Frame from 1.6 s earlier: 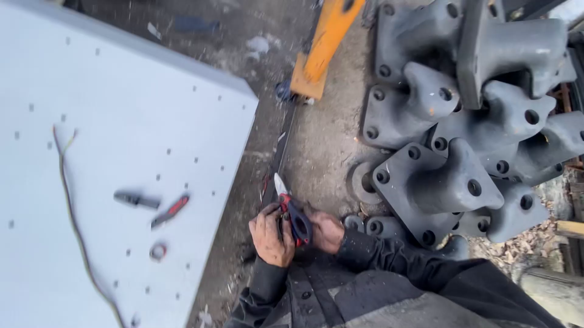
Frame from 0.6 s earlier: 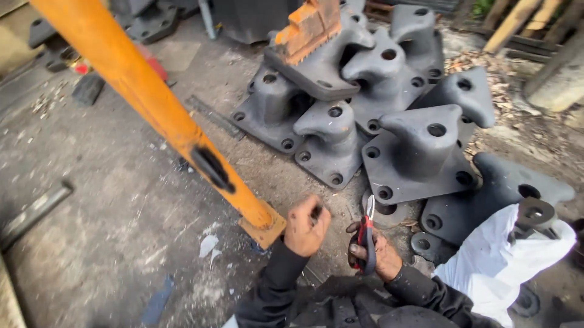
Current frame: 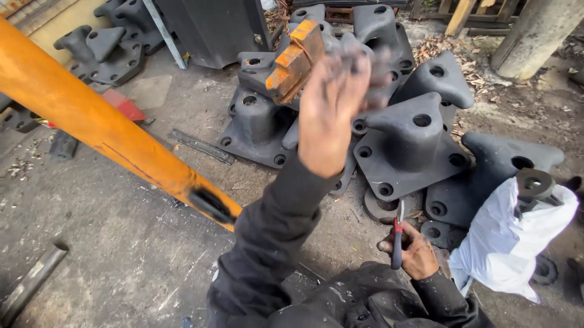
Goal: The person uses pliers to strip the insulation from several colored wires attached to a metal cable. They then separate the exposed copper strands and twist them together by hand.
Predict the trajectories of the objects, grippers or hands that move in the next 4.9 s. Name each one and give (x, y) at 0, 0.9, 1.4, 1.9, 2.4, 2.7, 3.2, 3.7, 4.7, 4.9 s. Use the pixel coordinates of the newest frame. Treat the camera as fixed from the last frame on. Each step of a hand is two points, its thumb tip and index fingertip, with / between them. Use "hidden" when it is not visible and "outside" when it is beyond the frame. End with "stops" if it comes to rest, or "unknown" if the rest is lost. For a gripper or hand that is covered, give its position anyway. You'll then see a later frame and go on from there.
red and black handled scissors: (398, 234) (397, 207) (360, 200) (335, 153) (317, 135) (320, 137) (311, 136) (299, 118) (325, 85) (313, 108)
grey cable with colored wires: hidden (294, 54) (256, 99) (274, 83) (280, 74) (285, 81) (273, 88) (272, 83) (266, 85) (262, 80)
left hand: (359, 73)/(363, 54) (308, 84)/(315, 85) (256, 135)/(256, 121) (266, 118)/(267, 90) (276, 107)/(274, 87) (277, 116)/(274, 92) (262, 120)/(262, 100) (256, 114)/(261, 96) (250, 122)/(253, 108) (244, 116)/(252, 106)
right hand: (378, 249)/(382, 223) (385, 223)/(387, 201) (350, 214)/(351, 180) (293, 172)/(342, 119) (314, 143)/(335, 107) (322, 147)/(336, 109) (309, 129)/(326, 100) (284, 120)/(310, 76) (317, 77)/(323, 55) (289, 113)/(323, 59)

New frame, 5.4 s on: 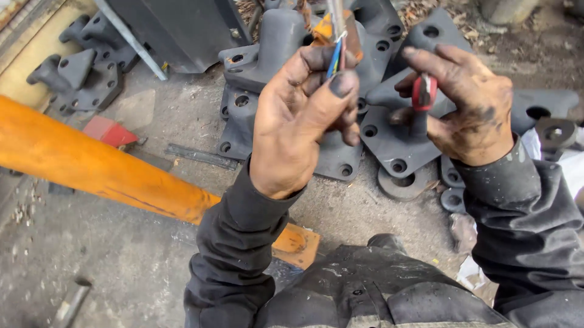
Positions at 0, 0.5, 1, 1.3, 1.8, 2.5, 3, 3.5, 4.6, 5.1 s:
red and black handled scissors: (423, 97) (401, 89) (334, 77) (322, 86) (332, 81) (369, 59) (385, 58) (370, 101) (394, 65) (375, 69)
grey cable with colored wires: (339, 27) (307, 44) (272, 69) (273, 66) (283, 50) (285, 55) (278, 60) (290, 66) (291, 56) (296, 55)
left hand: (345, 87)/(354, 66) (305, 93)/(299, 54) (257, 137)/(258, 112) (257, 144)/(254, 119) (259, 129)/(262, 108) (258, 124)/(262, 95) (252, 127)/(265, 97) (282, 124)/(275, 102) (276, 109)/(286, 85) (288, 116)/(283, 83)
right hand: (396, 108)/(409, 54) (367, 119)/(398, 12) (358, 67)/(328, 11) (310, 85)/(310, 6) (352, 84)/outside (366, 13)/outside (381, 50)/(376, 8) (367, 102)/(372, 74) (404, 82)/outside (405, 87)/(366, 9)

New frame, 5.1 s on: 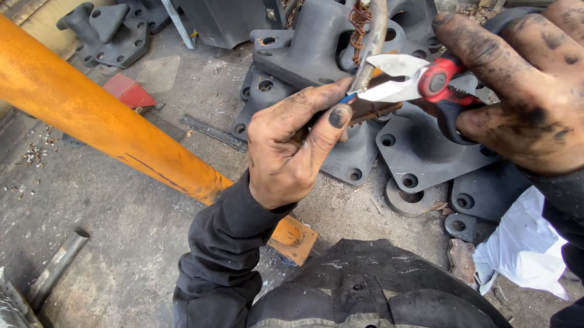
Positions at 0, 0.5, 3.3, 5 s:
red and black handled scissors: (436, 82) (444, 92) outside hidden
black and red utility knife: hidden hidden outside (471, 68)
grey cable with colored wires: (370, 56) (371, 64) hidden (350, 45)
left hand: (346, 117)/(349, 82) (352, 128)/(347, 105) unknown
right hand: (463, 106)/(445, 18) (466, 91)/(454, 15) outside (537, 34)/(554, 45)

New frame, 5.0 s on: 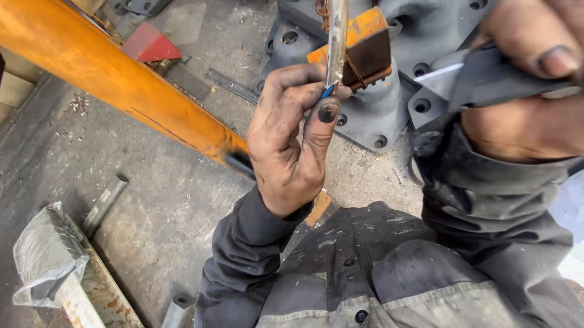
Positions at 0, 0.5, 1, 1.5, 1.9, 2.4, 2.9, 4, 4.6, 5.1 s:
black and red utility knife: (497, 77) (446, 87) (444, 83) (445, 71) (443, 73) (459, 20) (440, 103) (434, 91) (443, 74) (449, 68)
grey cable with colored wires: (336, 55) (354, 54) (356, 53) (345, 62) (338, 70) (331, 77) (341, 74) (341, 71) (337, 74) (338, 75)
left hand: (338, 107)/(340, 91) (352, 110)/(342, 108) (353, 111)/(344, 109) (349, 127)/(345, 118) (342, 134)/(354, 114) (325, 140)/(339, 133) (327, 133)/(332, 138) (330, 137)/(335, 136) (334, 145)/(343, 133) (336, 147)/(339, 140)
right hand: outside outside/(572, 57) outside/(561, 54) outside/(553, 38) outside/(556, 25) outside/(566, 7) outside/(563, 38) outside/(525, 54) outside/(528, 32) outside/(556, 21)

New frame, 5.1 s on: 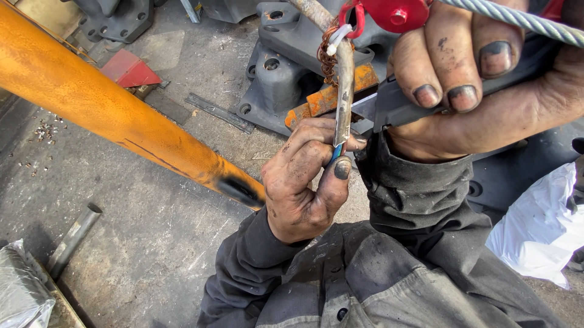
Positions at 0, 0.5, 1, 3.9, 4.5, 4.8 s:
black and red utility knife: (438, 93) (441, 89) (439, 95) outside hidden hidden
grey cable with colored wires: (344, 102) (342, 108) (339, 111) hidden (286, 39) outside
right hand: (581, 44)/(532, 60) outside/(521, 59) outside/(509, 74) outside (332, 91)/(322, 78) (309, 50)/(314, 52)

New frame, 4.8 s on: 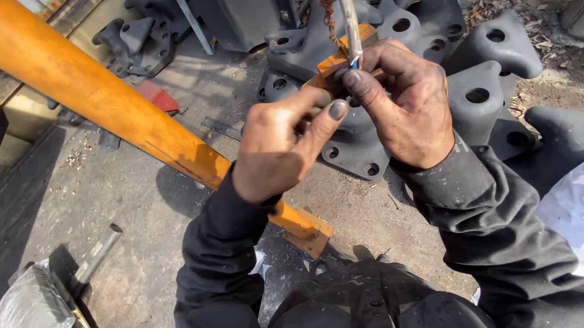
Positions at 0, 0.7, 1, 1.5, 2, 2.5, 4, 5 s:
grey cable with colored wires: (353, 41) (344, 33) (348, 40) (337, 57) (335, 57) (359, 8) (328, 80) (511, 22)
left hand: (338, 102)/(342, 99) (345, 61)/(335, 48) (334, 71)/(333, 46) (323, 77)/(317, 60) (295, 50)/(294, 50) (356, 50)/(346, 13) (277, 49)/(269, 47) (178, 252)/(183, 255)
right hand: (346, 80)/(349, 81) (350, 81)/(357, 95) (362, 91)/(352, 105) (329, 123)/(341, 122) (411, 91)/(419, 78) (401, 75)/(408, 67) (406, 116)/(390, 83) (536, 80)/(548, 47)

